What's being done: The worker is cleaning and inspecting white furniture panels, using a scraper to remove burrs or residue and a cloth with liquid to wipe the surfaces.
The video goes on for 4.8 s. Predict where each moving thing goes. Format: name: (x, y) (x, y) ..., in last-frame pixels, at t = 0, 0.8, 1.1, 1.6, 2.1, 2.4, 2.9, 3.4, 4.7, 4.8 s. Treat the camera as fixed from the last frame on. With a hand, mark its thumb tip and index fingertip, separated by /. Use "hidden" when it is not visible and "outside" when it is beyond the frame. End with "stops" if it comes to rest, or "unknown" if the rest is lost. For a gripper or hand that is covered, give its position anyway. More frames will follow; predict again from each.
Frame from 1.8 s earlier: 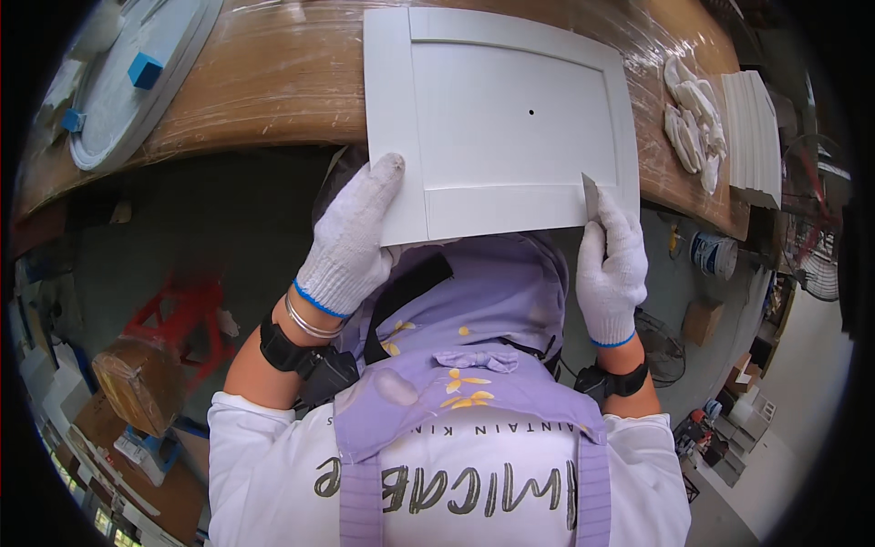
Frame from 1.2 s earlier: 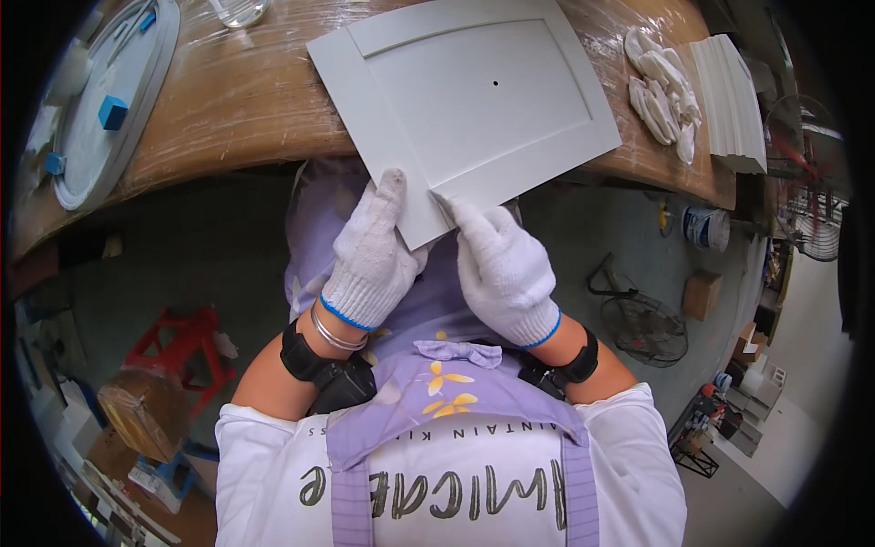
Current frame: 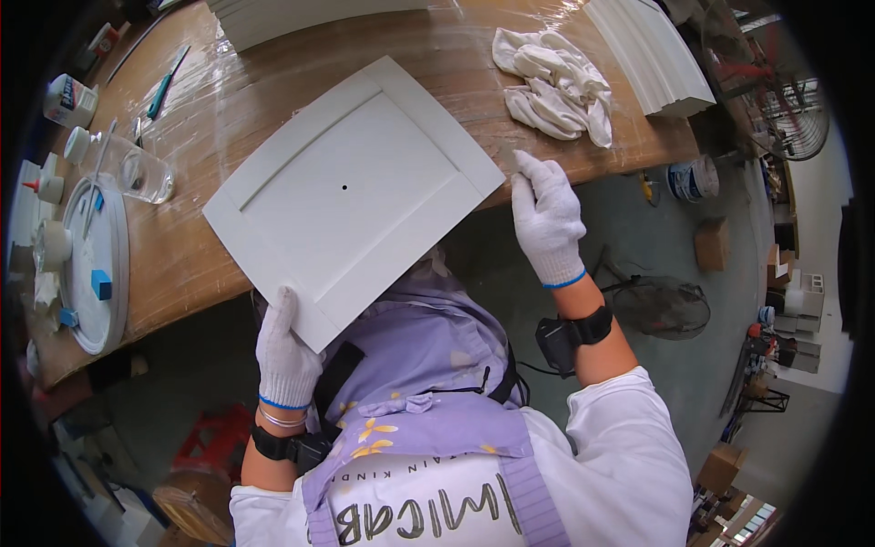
white framed panel with a center hole: (349, 196) (347, 201) (336, 197) (332, 197) (328, 178) (324, 171) (320, 168) (312, 160) (330, 180) (334, 182)
small flat metal scraper blade: (507, 159) (341, 322) (332, 277) (369, 173) (347, 124) (352, 106) (358, 82) hidden (352, 111) (357, 111)
left hand: (281, 288)/(296, 265) (269, 284)/(305, 257) (264, 276)/(301, 248) (340, 273)/(356, 254) (385, 275)/(348, 226) (376, 259)/(335, 217) (371, 252)/(330, 203) (368, 240)/(330, 190) (291, 303)/(278, 289) (286, 298)/(277, 285)
right hand: (513, 180)/(512, 156) (375, 330)/(343, 314) (373, 301)/(335, 283) (395, 195)/(374, 178) (362, 146)/(344, 123) (360, 126)/(344, 104) (363, 106)/(347, 85) (374, 93)/(353, 70) (368, 145)/(347, 114) (369, 146)/(349, 115)

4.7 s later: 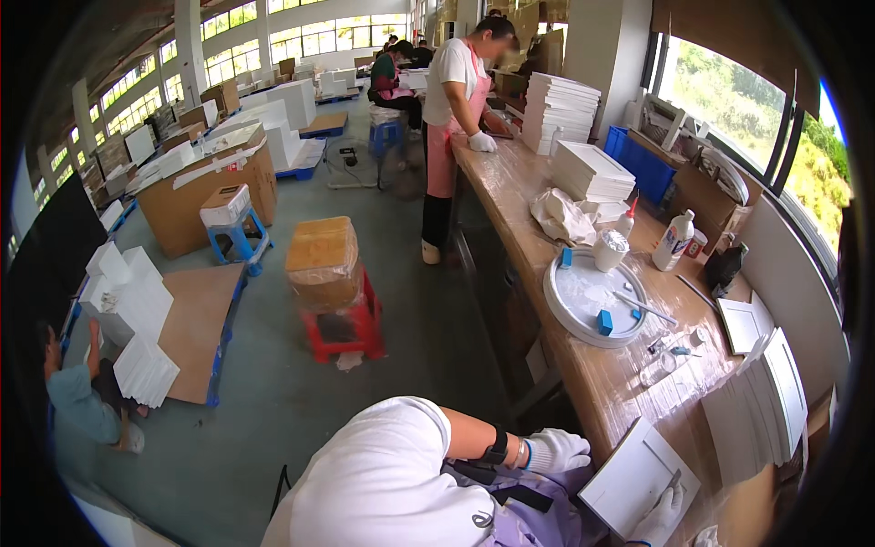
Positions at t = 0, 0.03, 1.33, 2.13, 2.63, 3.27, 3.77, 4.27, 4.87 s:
white framed panel with a center hole: (640, 479) (638, 481) (631, 486) (709, 451) (708, 446) (676, 425) (659, 469) (642, 474) (636, 474)
small flat metal scraper blade: (674, 479) (674, 481) (696, 519) stops
crumpled white wiping cloth: (706, 537) (706, 537) outside (680, 486) (603, 520) outside outside (683, 542) (658, 470)
left hand: (581, 467)/(580, 455) (588, 465)/(586, 456) (615, 436)/(604, 448) (731, 419)/(719, 386) (709, 391)/(720, 388) (670, 339)/(681, 337) (635, 413)/(642, 413) (614, 429)/(622, 409) (636, 463)/(656, 440)
right hand: (662, 493)/(674, 477) (661, 494)/(674, 479) outside/(725, 544) (657, 493)/(668, 476) (575, 522)/(570, 506) outside/(587, 544) outside outside (640, 494)/(659, 478)

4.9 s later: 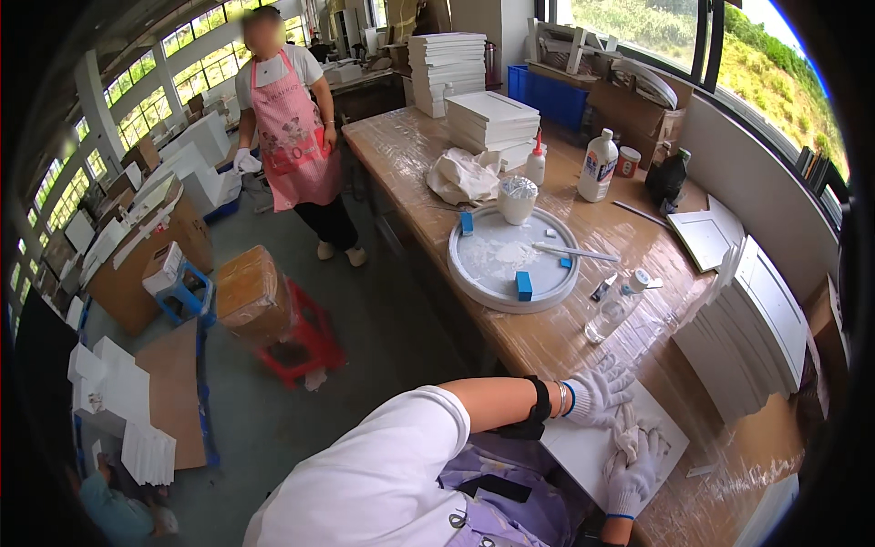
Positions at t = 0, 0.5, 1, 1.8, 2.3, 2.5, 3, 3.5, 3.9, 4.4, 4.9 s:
crumpled white wiping cloth: (630, 435) (634, 428) (634, 429) (679, 529) outside outside (678, 531) (678, 532) (676, 531) stops
clear plastic bottle with white cap: (614, 309) (614, 309) (614, 309) (614, 309) (614, 309) (614, 309) (608, 310) (544, 372) (551, 379) (606, 443) (639, 476)
left hand: (610, 423)/(629, 392) (541, 413)/(549, 405) (548, 363)/(547, 356) (538, 412)/(545, 388) (554, 390)/(556, 365) (589, 330)/(573, 281) (620, 314)/(615, 266) (531, 367)/(566, 370) (541, 372)/(571, 373) (588, 434)/(618, 439) (613, 463)/(643, 469)
right hand: (625, 455)/(643, 432) (631, 448)/(646, 425) (633, 449)/(645, 428) (686, 538)/(692, 523) outside/(674, 541) outside/(694, 540) (686, 534)/(696, 527) (687, 533)/(696, 527) (686, 531)/(695, 526) (686, 527)/(694, 522) (685, 522)/(695, 517)

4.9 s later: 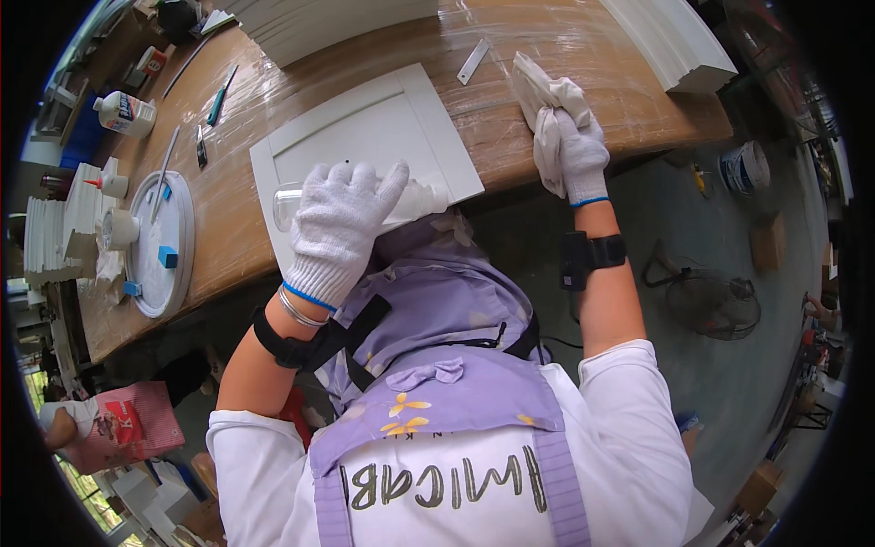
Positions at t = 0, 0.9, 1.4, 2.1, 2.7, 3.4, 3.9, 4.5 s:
crumpled white wiping cloth: (550, 116) (526, 90) (531, 138) (448, 183) (490, 167) (305, 254) (298, 246) (307, 227)
clear plastic bottle with white cap: (360, 204) (193, 191) stops
left hand: (368, 206)/(396, 164) (215, 183)/(193, 180) (251, 210)/(246, 191) (285, 197)/(276, 182) (285, 201)/(276, 184) (289, 194)/(284, 180) (277, 196)/(273, 184) (276, 203)/(270, 186)
right hand: (553, 106)/(555, 90) (533, 109)/(537, 94) (535, 139)/(530, 121) (475, 210)/(469, 188) (499, 182)/(495, 164) (313, 273)/(304, 257) (302, 258)/(302, 247) (299, 259)/(295, 241)

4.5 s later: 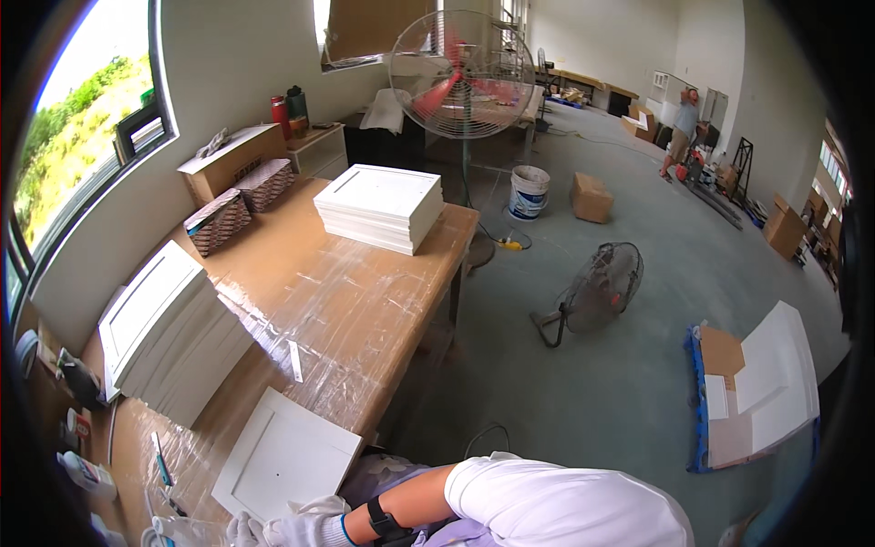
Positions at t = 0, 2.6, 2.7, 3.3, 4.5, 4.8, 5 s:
crumpled white wiping cloth: (287, 528) (307, 541) (304, 543) (301, 533) (307, 534) (307, 533) (329, 453)
left hand: (255, 524)/(242, 515) (268, 511)/(259, 503) (267, 511)/(258, 503) (267, 504)/(262, 499) (257, 515)/(249, 508) stops
right hand: outside/(287, 540) (315, 542)/(299, 538) (315, 542)/(299, 538) (314, 536)/(296, 533) (324, 536)/(314, 535) outside (336, 470)/(332, 463)

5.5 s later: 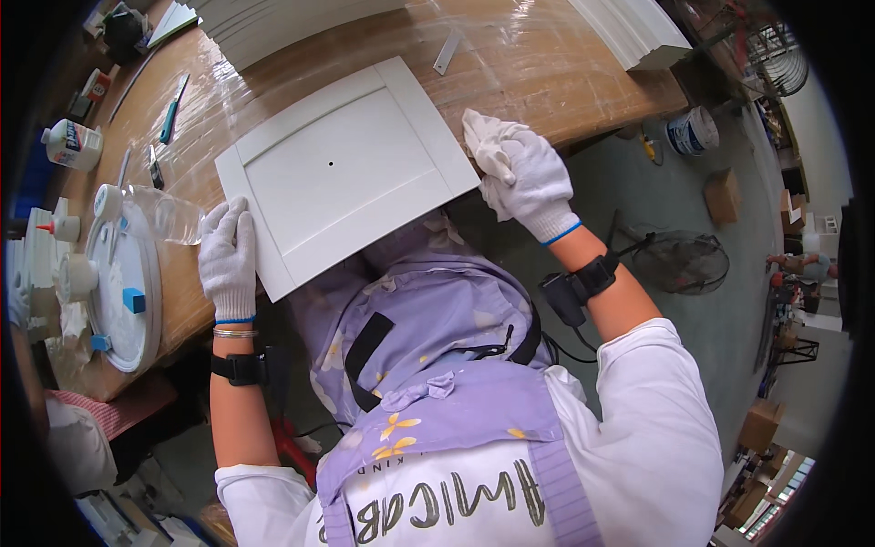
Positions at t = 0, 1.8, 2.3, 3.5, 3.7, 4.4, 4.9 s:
crumpled white wiping cloth: (492, 153) (327, 130) (392, 99) (413, 155) (411, 153) (414, 152) (359, 167)
clear plastic bottle with white cap: (155, 216) (155, 216) (155, 216) (191, 193) (197, 236) (168, 195) (161, 215)
left hand: (243, 219)/(236, 204) (392, 275)/(392, 233) (391, 271)/(390, 231) (206, 212)/(162, 176) (198, 223)/(206, 181) (201, 204)/(147, 187) (280, 248)/(232, 237)
right hand: (489, 174)/(494, 159) (327, 146)/(305, 122) (371, 88)/(364, 72) (419, 146)/(402, 126) (417, 145)/(401, 126) (420, 142)/(404, 121) (316, 123)/(324, 110)

